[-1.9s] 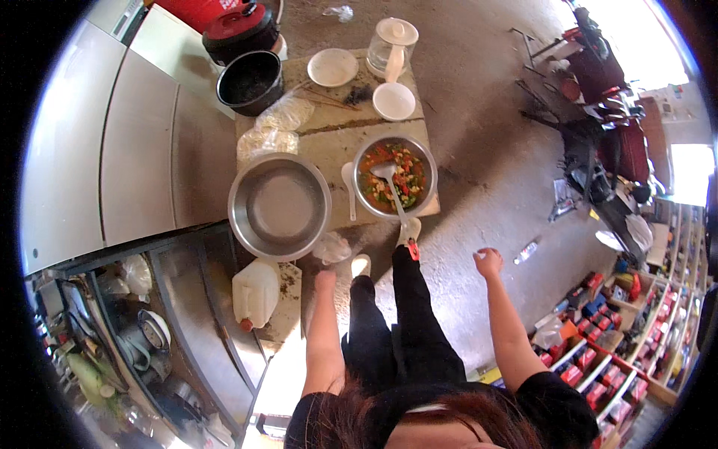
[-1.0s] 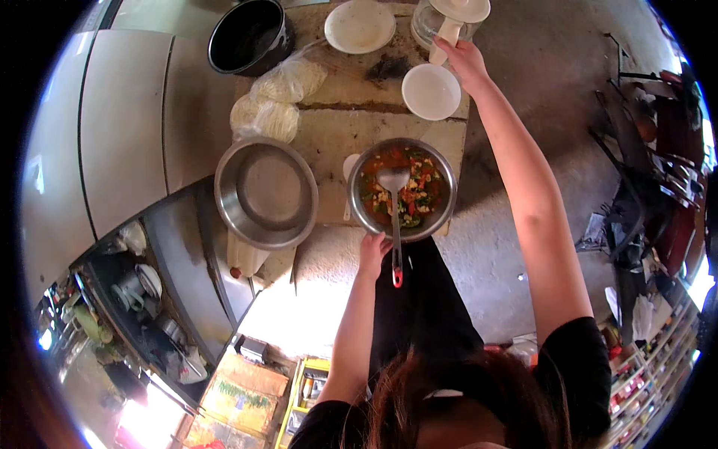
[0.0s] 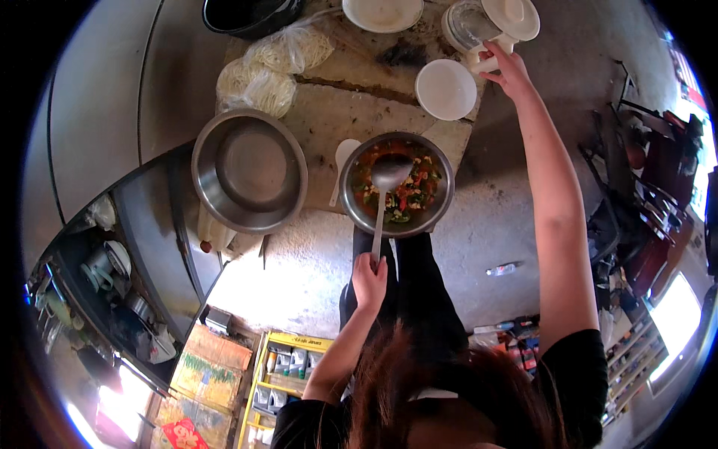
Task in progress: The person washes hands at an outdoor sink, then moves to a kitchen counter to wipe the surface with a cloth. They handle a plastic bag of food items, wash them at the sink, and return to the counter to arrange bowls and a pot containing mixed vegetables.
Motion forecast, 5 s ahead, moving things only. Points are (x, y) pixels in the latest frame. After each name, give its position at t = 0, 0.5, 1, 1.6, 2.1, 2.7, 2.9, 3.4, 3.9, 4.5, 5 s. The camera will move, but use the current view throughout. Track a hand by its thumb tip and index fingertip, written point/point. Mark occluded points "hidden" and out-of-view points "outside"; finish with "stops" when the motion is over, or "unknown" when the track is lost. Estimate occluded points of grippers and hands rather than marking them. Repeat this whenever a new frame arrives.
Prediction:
glass kettle with white lid: (488, 25) (491, 23) (491, 23) (490, 23) (493, 20) (410, 15) (346, 75) (316, 101) stops
metal spatula with red handle: (380, 211) (365, 233) (326, 247) (286, 197) (265, 189) stops
steel bowl of vegetable soup: (397, 184) (397, 184) (397, 184) (397, 184) (397, 184) (397, 184) (397, 184) (397, 184) (396, 187) (419, 191) (532, 123)
left hand: (383, 258)/(374, 264) (380, 276)/(381, 277) (346, 277)/(362, 278) (294, 247)/(297, 241) (335, 248)/(319, 231) (374, 234)/(359, 223) (373, 234)/(359, 224) (374, 231)/(366, 223) (365, 222)/(359, 212) (366, 220)/(363, 210) (482, 141)/(486, 134)
right hand: (486, 43)/(484, 48) (498, 83)/(506, 86) (491, 124)/(494, 125) (486, 51)/(488, 57) (492, 45)/(489, 49) (441, 83)/(436, 74) (377, 128)/(380, 123) (352, 145)/(360, 128) (434, 188)/(438, 184) (473, 178)/(466, 181) (581, 130)/(573, 125)

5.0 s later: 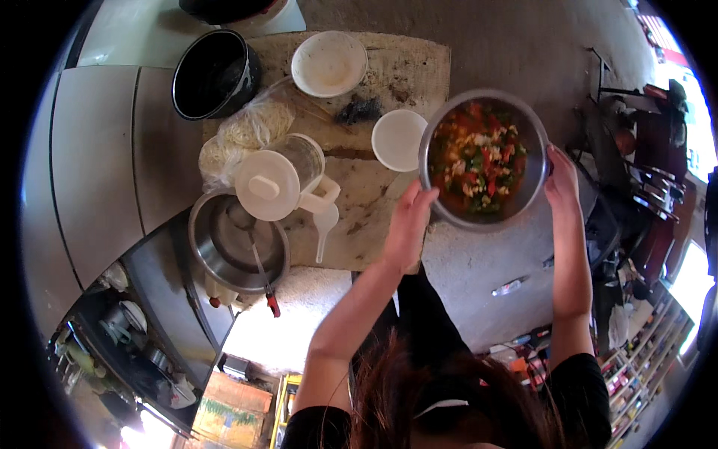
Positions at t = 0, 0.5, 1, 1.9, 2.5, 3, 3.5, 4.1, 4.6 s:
glass kettle with white lid: (279, 177) (279, 177) (279, 177) (279, 177) (279, 177) (279, 177) (295, 165) (336, 141) (336, 141)
steel bowl of vegetable soup: (485, 161) (448, 57) (417, 67) stops
small white bowl: (399, 140) (399, 140) (399, 140) (399, 140) (406, 147) (396, 201) stops
wooden chopsticks: (317, 109) (317, 109) (317, 109) (319, 115) (356, 223) (367, 214) (362, 223) stops
steel wool scrubber: (359, 110) (359, 110) (359, 110) (350, 118) (375, 233) (371, 238) stops
left hand: (433, 192)/(440, 182) (411, 65)/(415, 71) (378, 95)/(378, 96) (351, 126)/(329, 127) (377, 242)/(350, 228) (369, 240)/(346, 226) (338, 247)/(331, 233) (243, 169)/(237, 159) (229, 158)/(225, 153)
right hand: (550, 145)/(542, 141) (505, 44)/(500, 46) (470, 37)/(467, 41) (478, 74)/(489, 73) (425, 163)/(428, 161) (408, 205)/(425, 184) (346, 187)/(352, 173) (392, 157)/(397, 134) (267, 120)/(273, 104)

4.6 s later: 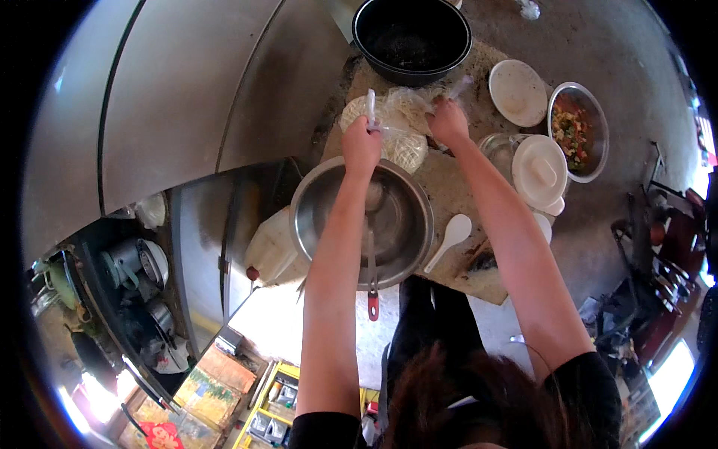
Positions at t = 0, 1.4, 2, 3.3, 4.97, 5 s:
metal spatula with red handle: (371, 247) (371, 247) (371, 247) (371, 247) (345, 247) (347, 247)
steel wool scrubber: (484, 262) (484, 262) (484, 262) (484, 262) (375, 192) (373, 190)
plastic bag of noodles: (384, 137) (321, 421) (150, 415) hidden hidden hidden
plastic bag of noodles: (413, 110) (307, 400) (124, 401) hidden hidden hidden
left hand: (380, 126)/(374, 119) (304, 415)/(310, 404) (124, 413)/(124, 409) (333, 326)/(321, 307) (340, 288)/(345, 272) (340, 288)/(346, 271)
right hand: (432, 109)/(441, 96) (345, 431)/(327, 422) (270, 422)/(263, 417) (454, 301)/(458, 298) (379, 199)/(376, 187) (378, 198)/(374, 187)

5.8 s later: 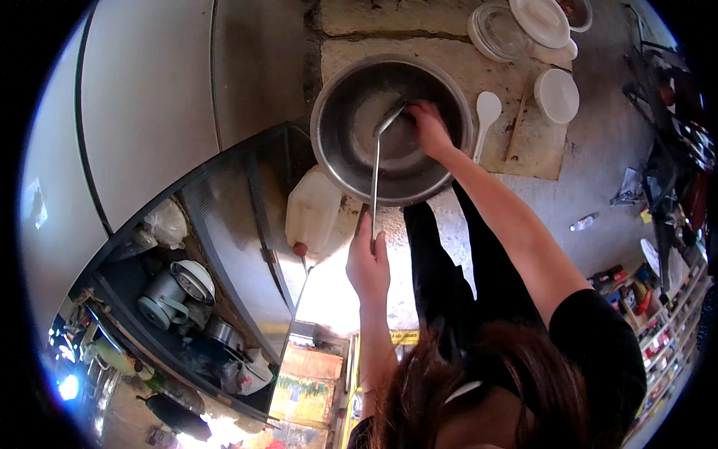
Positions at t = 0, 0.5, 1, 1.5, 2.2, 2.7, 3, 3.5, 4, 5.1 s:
metal spatula with red handle: (376, 174) (373, 179) (380, 179) (389, 148) (390, 154) (390, 163) (391, 190) (391, 154) (390, 189) (395, 194)
steel wool scrubber: (411, 110) (396, 131) (383, 122) (383, 170) (398, 118) (396, 112) (385, 122) (375, 116) (390, 111) (383, 126)
left hand: (382, 235)/(367, 216) (367, 238)/(354, 234) (374, 239)/(362, 239) (382, 208)/(361, 186) (379, 210)/(358, 186) (376, 226)/(363, 204) (394, 153)/(396, 155) (397, 162)/(394, 165) (393, 161)/(389, 168) (378, 159)/(386, 162)
right hand: (415, 123)/(405, 112) (397, 139)/(391, 126) (391, 121)/(386, 112) (393, 176)/(386, 160) (400, 140)/(390, 127) (404, 121)/(393, 111) (397, 122)/(388, 114) (384, 127)/(374, 122) (397, 116)/(388, 110) (394, 137)/(384, 135)

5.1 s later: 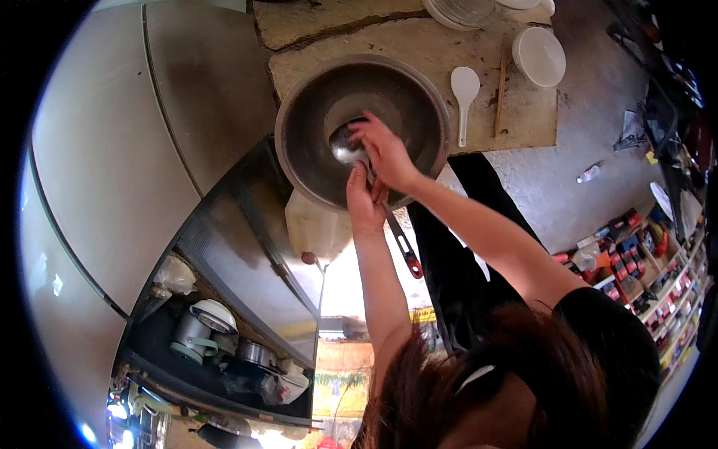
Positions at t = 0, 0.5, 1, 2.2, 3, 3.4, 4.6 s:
metal spatula with red handle: (381, 202) (356, 187) (357, 133) (356, 125) (353, 167) (352, 169) (370, 172)
steel wool scrubber: (355, 134) (371, 111) (356, 111) (353, 111) (352, 104) (350, 120) (357, 135)
left hand: (359, 165)/(368, 166) (376, 149)/(367, 132) (363, 139)/(364, 141) (366, 133)/(362, 136) (359, 188)/(357, 184) (354, 208)/(353, 185) (369, 211)/(360, 188)
right hand: (370, 139)/(359, 139) (386, 111)/(376, 104) (368, 135)/(359, 104) (379, 129)/(357, 108) (370, 132)/(353, 100) (374, 135)/(354, 117) (375, 146)/(359, 139)

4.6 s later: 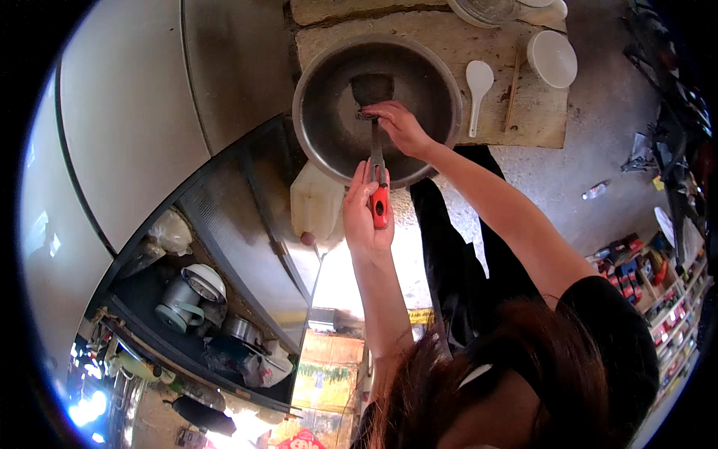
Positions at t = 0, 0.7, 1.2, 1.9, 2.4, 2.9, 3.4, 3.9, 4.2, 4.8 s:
metal spatula with red handle: (376, 148) (362, 153) (362, 135) (360, 145) (367, 143) (378, 150) (377, 161) (376, 187) (391, 181) (389, 125)
steel wool scrubber: (366, 114) (398, 100) (352, 160) (391, 107) (401, 123) (367, 115) (364, 104) (350, 114) (373, 108) hidden
left hand: (372, 184)/(365, 164) (343, 193)/(350, 175) (330, 184)/(328, 167) (370, 202)/(381, 193) (381, 201)/(361, 182) (393, 202)/(382, 193) (382, 221)/(382, 224) (383, 247)/(381, 255) (392, 242)/(390, 248) (392, 193)/(406, 202)
right hand: (382, 127)/(367, 118) (401, 102)/(398, 91) (379, 167)/(364, 158) (401, 116)/(392, 106) (405, 122)/(399, 117) (379, 124)/(371, 121) (375, 110)/(368, 106) (363, 121)/(353, 114) (379, 102)/(379, 103) (394, 93)/(377, 97)

